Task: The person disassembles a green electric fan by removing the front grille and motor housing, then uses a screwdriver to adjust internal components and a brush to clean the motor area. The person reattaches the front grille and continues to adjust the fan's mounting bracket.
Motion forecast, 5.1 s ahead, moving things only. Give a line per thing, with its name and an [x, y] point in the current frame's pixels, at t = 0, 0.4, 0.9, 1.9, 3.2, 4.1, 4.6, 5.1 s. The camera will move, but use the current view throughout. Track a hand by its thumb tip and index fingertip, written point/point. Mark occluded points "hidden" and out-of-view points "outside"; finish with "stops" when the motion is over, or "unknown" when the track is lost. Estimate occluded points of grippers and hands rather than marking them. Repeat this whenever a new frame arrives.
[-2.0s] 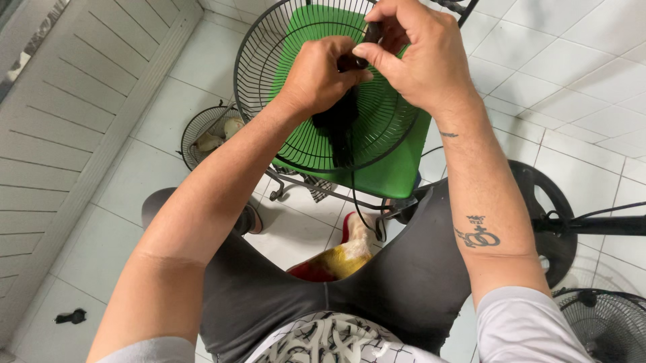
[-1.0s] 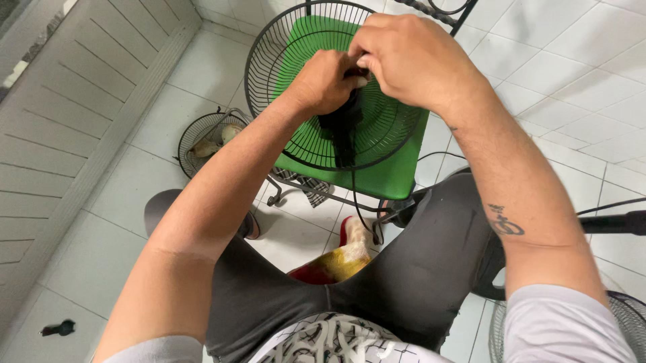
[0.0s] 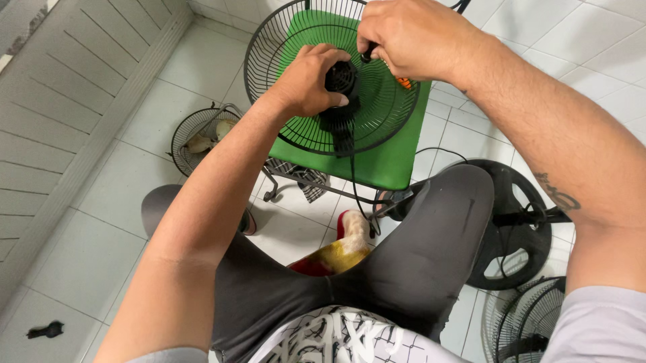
black fan head with wire grille: [339, 79] [338, 78] [339, 80] [336, 83] [335, 86] [336, 88] [336, 91] [340, 93]
black-handled screwdriver: [368, 52] [370, 43] [369, 53] hidden hidden [364, 80] [358, 89] hidden
left hand: [341, 106]/[346, 57] [342, 105]/[346, 57] [342, 106]/[347, 57] [336, 109]/[349, 63] [338, 110]/[348, 65] [337, 113]/[350, 71] stops
right hand: [373, 55]/[368, 48] [372, 46]/[371, 33] [378, 57]/[383, 46] [377, 71]/[381, 67] [362, 73]/[369, 67] [374, 91]/[384, 73] [371, 90]/[393, 82] [373, 85]/[382, 81]

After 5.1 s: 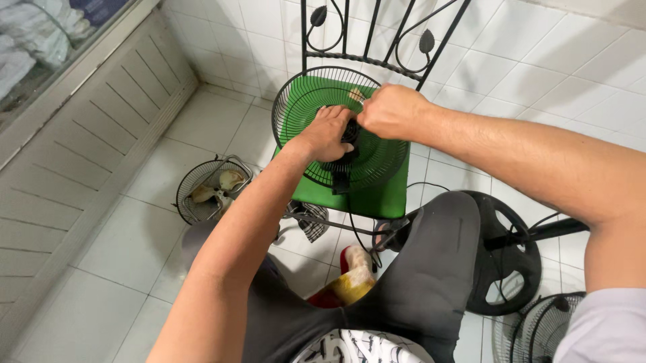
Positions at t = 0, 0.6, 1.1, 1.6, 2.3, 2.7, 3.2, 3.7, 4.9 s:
black fan head with wire grille: [345, 131] [346, 131] [343, 134] [343, 134] [343, 133] [342, 135] [342, 125] [350, 130] [362, 135]
black-handled screwdriver: hidden hidden hidden hidden hidden hidden [369, 123] [377, 132] [388, 146]
left hand: [349, 149]/[352, 114] [350, 150]/[353, 114] [347, 152]/[350, 116] [348, 153]/[351, 116] [348, 155]/[353, 120] [345, 152]/[344, 104] [294, 136]/[280, 100] [303, 140]/[293, 95] [318, 138]/[315, 89]
right hand: [373, 122]/[380, 118] [376, 120]/[384, 116] [370, 127]/[376, 122] [368, 124]/[372, 117] [373, 134]/[379, 125] [372, 125]/[371, 120] [377, 126]/[393, 122] [384, 135]/[385, 125] [393, 154]/[389, 145]

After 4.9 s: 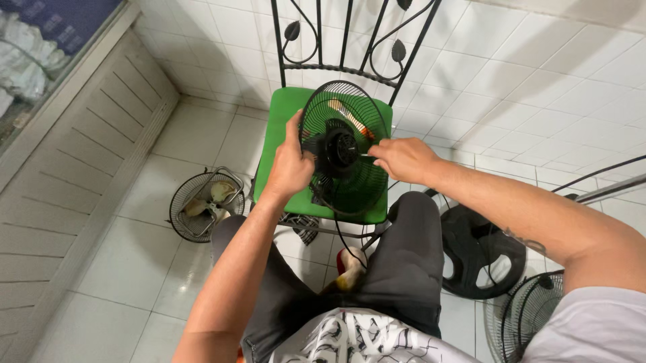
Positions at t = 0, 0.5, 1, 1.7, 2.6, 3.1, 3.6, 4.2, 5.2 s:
black-handled screwdriver: [371, 155] [375, 153] [353, 145] [346, 148] [348, 148] [357, 152] [355, 152] [356, 149] [345, 150]
left hand: [302, 155]/[296, 108] [309, 155]/[300, 109] [321, 162]/[302, 126] [323, 164]/[319, 136] stops
right hand: [377, 163]/[372, 154] [375, 153]/[374, 156] [365, 156]/[357, 145] [359, 158]/[350, 149] [373, 154]/[360, 148] [356, 165]/[358, 151] [355, 151]/[356, 154] [359, 153]/[365, 149] [368, 158]/[356, 148]

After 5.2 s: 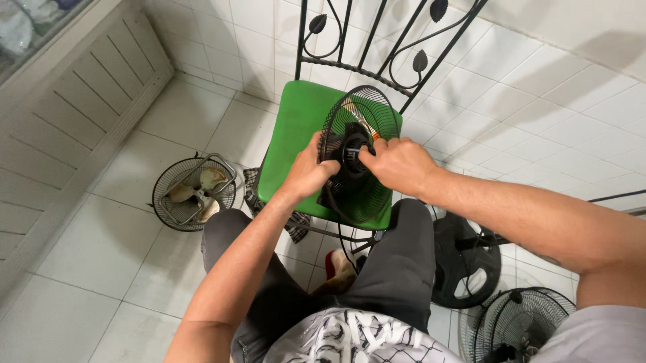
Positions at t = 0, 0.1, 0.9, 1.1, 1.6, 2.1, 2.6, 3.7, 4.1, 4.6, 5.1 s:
black fan head with wire grille: [356, 154] [357, 155] [356, 157] [357, 155] [358, 155] [358, 155] [357, 157] [334, 130] [327, 118] [330, 116] [337, 119]
black-handled screwdriver: [358, 150] [361, 150] [355, 150] [361, 151] [358, 150] [361, 151] [355, 154] [404, 137] [408, 122] [393, 134] [461, 126]
wooden paintbrush with orange tip: [363, 121] [363, 121] [363, 121] [363, 121] [363, 121] [363, 121] [363, 121] [363, 121] [363, 121] [385, 119] [438, 94]
left hand: [333, 164]/[329, 132] [334, 164]/[328, 132] [334, 165]/[329, 133] [334, 165]/[329, 133] [335, 165]/[331, 134] [335, 167]/[331, 136] [333, 170]/[335, 139] [288, 168]/[284, 131] [284, 149]/[278, 124] [287, 147]/[265, 114] [294, 152]/[268, 119]
right hand: [380, 161]/[369, 149] [370, 152]/[372, 150] [370, 158]/[366, 153] [365, 150]/[365, 152] [381, 160]/[364, 148] [365, 150]/[364, 153] [377, 165]/[364, 158] [393, 134]/[393, 121] [406, 110]/[400, 111] [390, 136]/[394, 132] [445, 122]/[447, 122]

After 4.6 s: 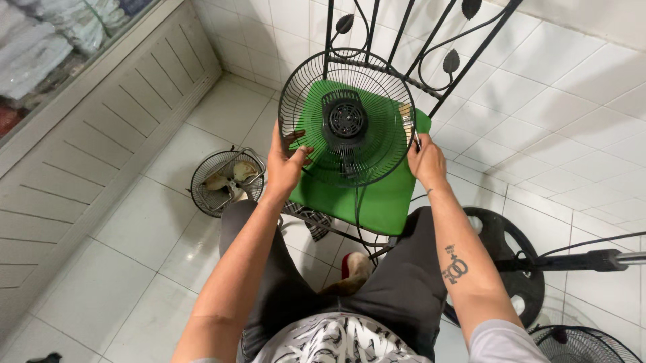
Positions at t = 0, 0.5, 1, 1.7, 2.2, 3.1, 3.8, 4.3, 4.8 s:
black fan head with wire grille: [346, 120] [350, 123] [358, 129] [359, 128] [354, 126] [353, 126] [349, 123] stops
black-handled screwdriver: [417, 141] [483, 137] [365, 119] [373, 149] [398, 174] [365, 182] [396, 72] [382, 77] [406, 87]
wooden paintbrush with orange tip: [408, 125] [457, 102] [347, 123] [350, 135] [379, 163] [347, 175] [377, 83] [360, 96] [382, 101]
left hand: [302, 148]/[283, 116] [306, 154]/[283, 121] [317, 164]/[301, 118] [312, 165]/[293, 122] [308, 166]/[287, 125] [310, 166]/[285, 129] [310, 169]/[283, 133] stops
right hand: [413, 143]/[418, 139] [465, 131]/[469, 132] [359, 117]/[372, 107] [361, 141]/[371, 135] [387, 165]/[398, 164] [358, 164]/[367, 166] [387, 73]/[397, 73] [370, 71]/[379, 69] [391, 82]/[401, 84]

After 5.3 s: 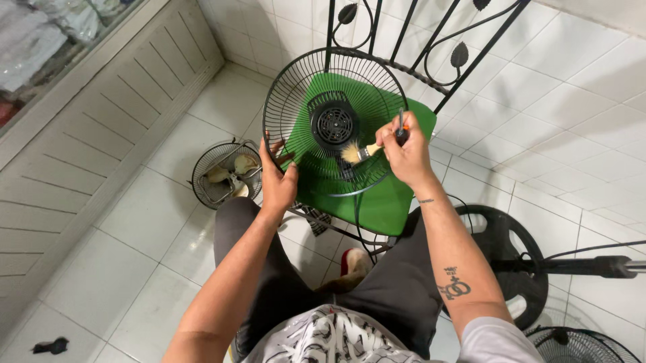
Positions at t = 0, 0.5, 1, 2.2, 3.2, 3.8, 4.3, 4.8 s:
black fan head with wire grille: [334, 123] [332, 118] [340, 119] [344, 146] [345, 145] [347, 144] stops
black-handled screwdriver: [401, 130] [399, 141] [401, 140] [390, 94] [404, 107] [406, 117] [394, 103] [400, 103]
wooden paintbrush with orange tip: [371, 149] [374, 149] [376, 150] [376, 115] [389, 109] [393, 131] [375, 95] [380, 103]
left hand: [292, 165]/[264, 132] [346, 138]/[327, 95] [346, 144]/[338, 98] [345, 168]/[352, 126] [356, 165]/[346, 123] [357, 167]/[350, 124] [354, 173]/[358, 128] [354, 171]/[352, 126]
right hand: [384, 129]/[394, 130] [388, 143]/[398, 140] [390, 137]/[400, 136] [385, 97]/[395, 93] [386, 99]/[389, 99] [392, 118]/[398, 113] [378, 92]/[385, 86] [380, 95]/[386, 92]

